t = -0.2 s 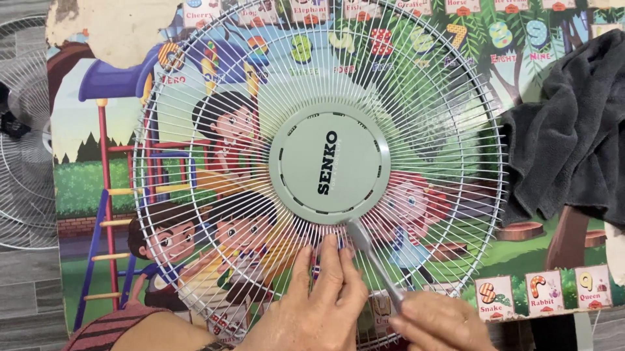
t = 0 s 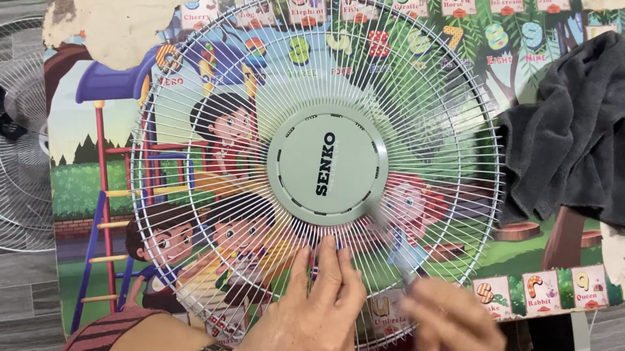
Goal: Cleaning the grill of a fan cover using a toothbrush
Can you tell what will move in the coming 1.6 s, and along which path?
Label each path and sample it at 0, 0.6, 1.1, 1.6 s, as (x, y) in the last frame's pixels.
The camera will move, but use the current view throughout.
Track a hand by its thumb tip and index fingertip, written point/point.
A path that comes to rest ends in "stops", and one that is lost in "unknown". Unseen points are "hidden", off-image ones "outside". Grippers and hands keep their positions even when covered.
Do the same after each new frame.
gray toothbrush: (395, 249) (378, 266) (367, 263) (368, 262)
left hand: (344, 304)/(349, 264) (344, 302)/(351, 265) (338, 271)/(339, 263) (338, 264)/(330, 253)
right hand: (420, 313)/(409, 298) (414, 330)/(409, 308) (403, 318)/(399, 303) (403, 327)/(399, 299)

